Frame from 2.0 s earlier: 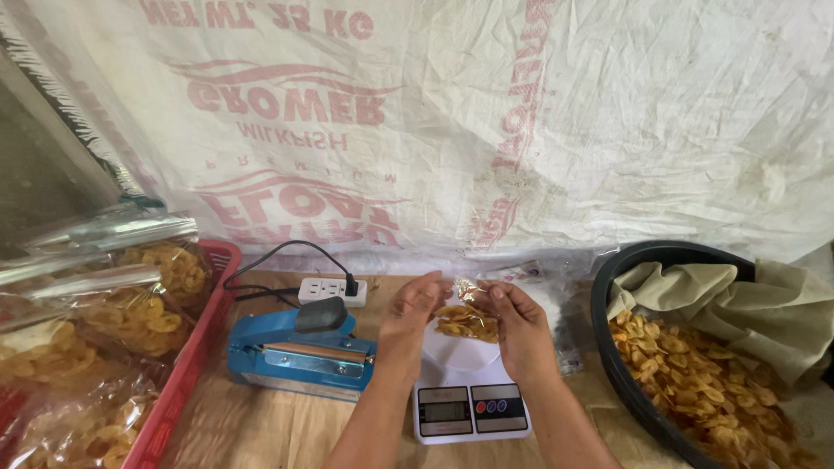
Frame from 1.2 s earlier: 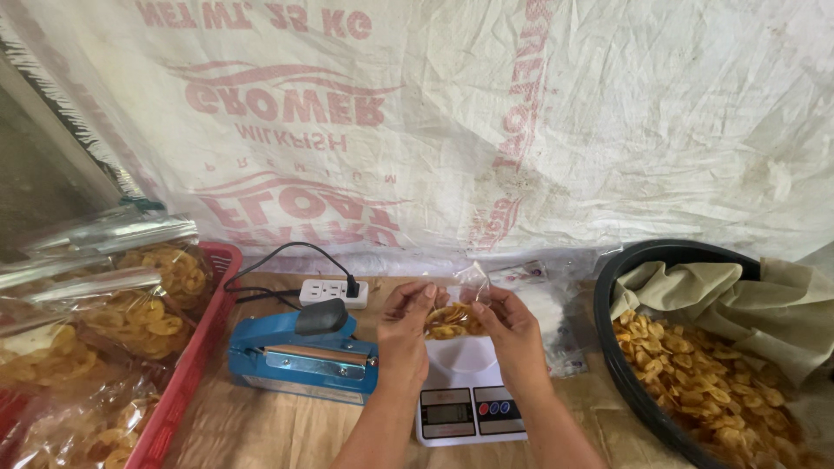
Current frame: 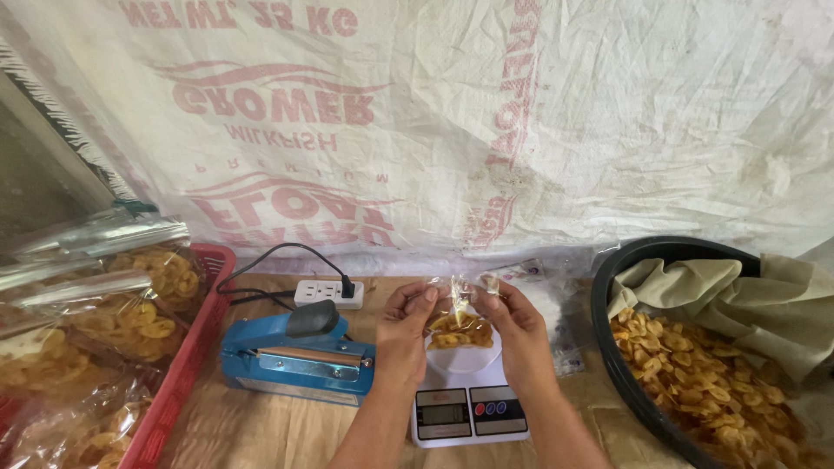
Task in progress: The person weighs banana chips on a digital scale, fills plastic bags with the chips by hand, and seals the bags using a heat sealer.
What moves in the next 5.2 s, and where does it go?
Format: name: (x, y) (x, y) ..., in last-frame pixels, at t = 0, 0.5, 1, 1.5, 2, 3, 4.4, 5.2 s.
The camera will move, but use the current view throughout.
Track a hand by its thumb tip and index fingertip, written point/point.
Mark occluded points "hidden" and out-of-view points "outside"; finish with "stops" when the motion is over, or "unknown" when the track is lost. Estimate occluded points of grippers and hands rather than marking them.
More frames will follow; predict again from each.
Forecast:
small clear bag of banana chips: (459, 319) (468, 326) (464, 336) (447, 347) (319, 346) (309, 355) (315, 360) (302, 358)
left hand: (432, 293)/(431, 287) (439, 297)/(445, 293) (439, 296)/(441, 296) (387, 322)/(397, 314) (276, 394)/(277, 372) (300, 374)/(279, 358) (311, 378)/(280, 354) (313, 376)/(275, 357)
right hand: (491, 299)/(484, 285) (502, 298)/(487, 293) (496, 301)/(482, 292) (464, 310)/(450, 307) (327, 381)/(304, 367) (348, 386)/(312, 376) (307, 348)/(295, 299) (312, 356)/(280, 342)

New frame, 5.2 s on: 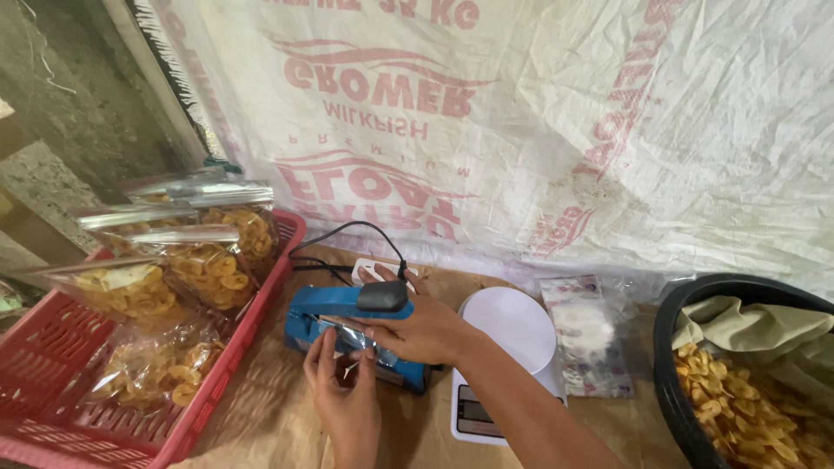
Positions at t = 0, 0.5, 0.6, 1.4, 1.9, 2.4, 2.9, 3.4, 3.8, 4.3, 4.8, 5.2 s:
right hand: (373, 335)/(345, 315) (373, 336)/(344, 322) (372, 329)/(356, 306) (376, 337)/(349, 325) (395, 356)/(370, 331) (388, 352)/(363, 332) (389, 352)/(366, 334) (386, 350)/(358, 330) (385, 353)/(362, 341) (385, 340)/(362, 326) (383, 349)/(358, 329) (390, 348)/(364, 328)

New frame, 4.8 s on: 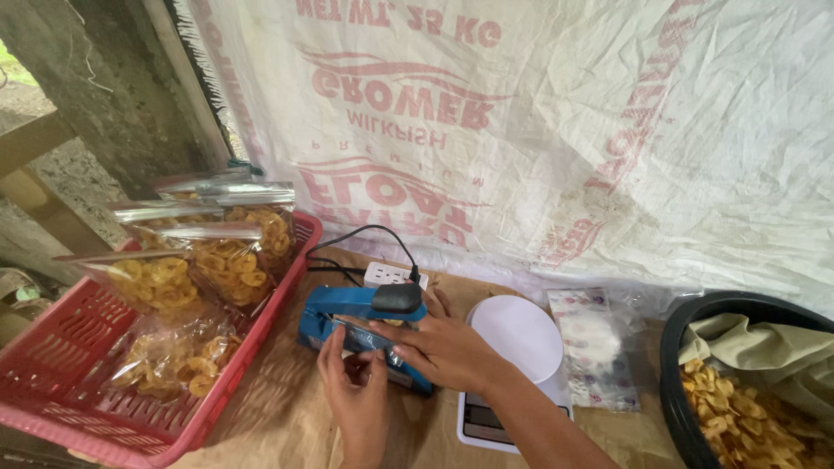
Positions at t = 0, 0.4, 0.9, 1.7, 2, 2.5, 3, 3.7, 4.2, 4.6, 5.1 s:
left hand: (380, 355)/(344, 328) (381, 354)/(343, 327) (380, 356)/(342, 327) (381, 354)/(341, 326) (381, 356)/(342, 326) (379, 356)/(331, 326) (377, 354)/(336, 324) (379, 354)/(337, 323) (388, 357)/(371, 334) (388, 356)/(362, 329) (390, 358)/(354, 330)
right hand: (396, 350)/(373, 329) (404, 349)/(379, 327) (392, 360)/(366, 341) (398, 341)/(378, 324) (383, 336)/(361, 316) (375, 324)/(370, 282) (368, 321)/(370, 281) (387, 340)/(378, 310) (391, 332)/(381, 312) (390, 324)/(385, 318) (421, 268)/(408, 245)

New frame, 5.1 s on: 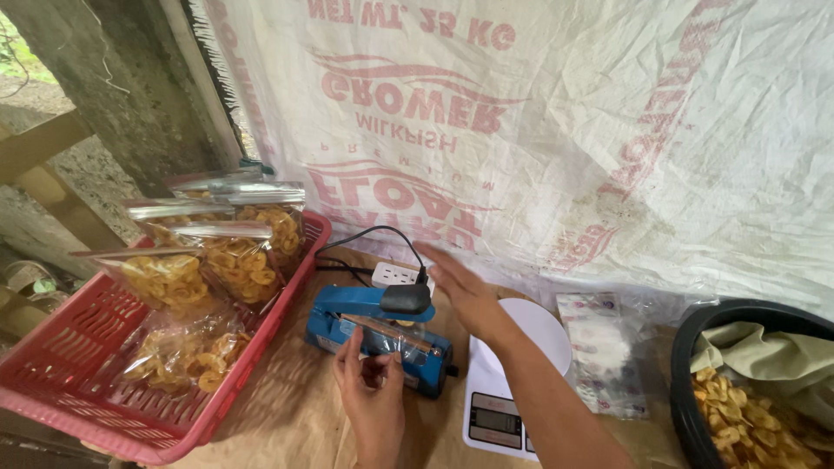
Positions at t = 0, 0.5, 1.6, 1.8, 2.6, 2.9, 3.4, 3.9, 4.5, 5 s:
right hand: (430, 269)/(417, 246) (416, 342)/(402, 317) (422, 349)/(406, 325) (425, 345)/(408, 325) (428, 344)/(409, 325) (429, 343)/(411, 325) (424, 349)/(407, 325) (410, 324)/(389, 305) (412, 343)/(395, 316) (415, 354)/(399, 324)

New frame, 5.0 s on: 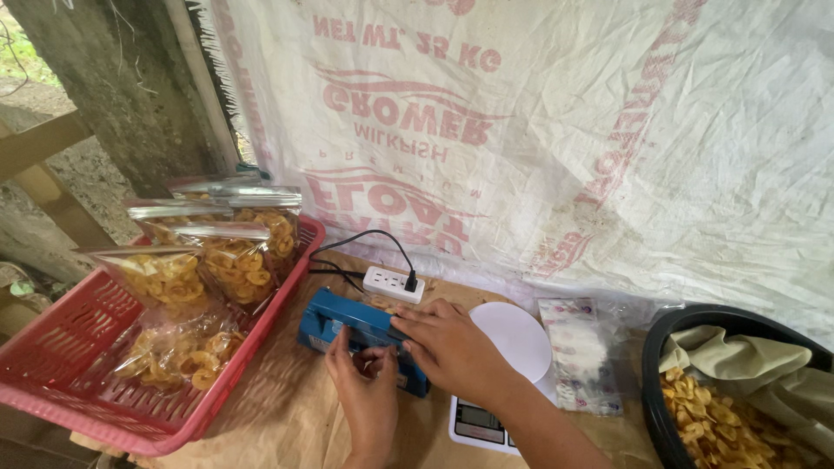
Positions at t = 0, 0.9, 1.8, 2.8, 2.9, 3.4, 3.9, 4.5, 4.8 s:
small clear bag of banana chips: (373, 327) (376, 324) (377, 324) (503, 359) (522, 351) (532, 346) (541, 347) (532, 345) (537, 340)
left hand: (391, 350)/(346, 323) (369, 337)/(375, 350) (373, 337)/(377, 347) (496, 320)/(496, 337) (520, 314)/(523, 326) (534, 323)/(534, 317) (530, 324)/(537, 322) (528, 318)/(535, 319) (541, 335)/(539, 325)
right hand: (408, 349)/(393, 320) (417, 349)/(400, 325) (417, 349)/(399, 324) (509, 366)/(510, 317) (527, 339)/(511, 337) (559, 321)/(540, 317) (595, 319)/(572, 326) (550, 342)/(542, 325) (547, 341)/(537, 329)

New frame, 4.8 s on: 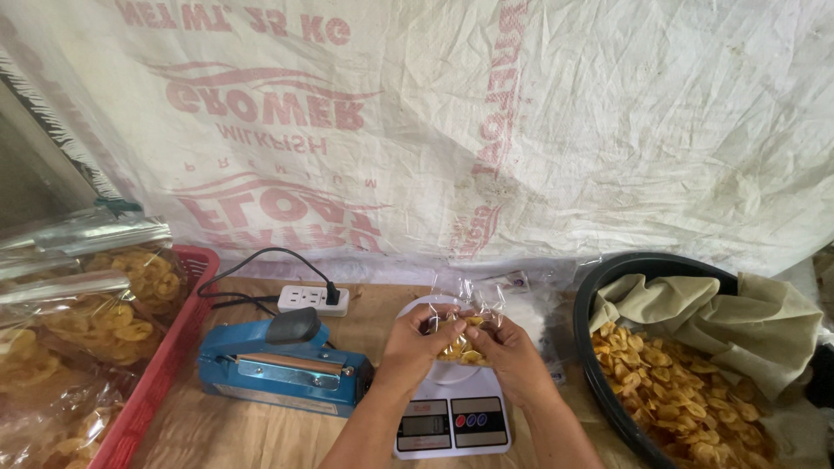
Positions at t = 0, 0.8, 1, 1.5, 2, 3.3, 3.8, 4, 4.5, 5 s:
small clear bag of banana chips: (464, 330) (461, 340) (463, 341) (456, 345) (205, 416) (45, 437) stops
empty clear plastic bag: hidden hidden hidden hidden hidden (486, 316) (486, 334) (489, 334) stops
left hand: (462, 326)/(460, 315) (454, 321)/(455, 318) (453, 318)/(454, 314) (450, 324)/(451, 321) (160, 418)/(155, 404) (453, 309)/(457, 278) (477, 326)/(471, 331) (473, 313)/(457, 327) (496, 343)/(480, 338) (472, 330)/(480, 322)
right hand: (472, 329)/(462, 318) (479, 323)/(463, 317) (482, 325)/(465, 317) (471, 328)/(458, 322) (497, 321)/(462, 313) (523, 324)/(510, 332) (512, 339)/(504, 318) (515, 321)/(525, 294) (506, 324)/(506, 318) (514, 334)/(501, 325)

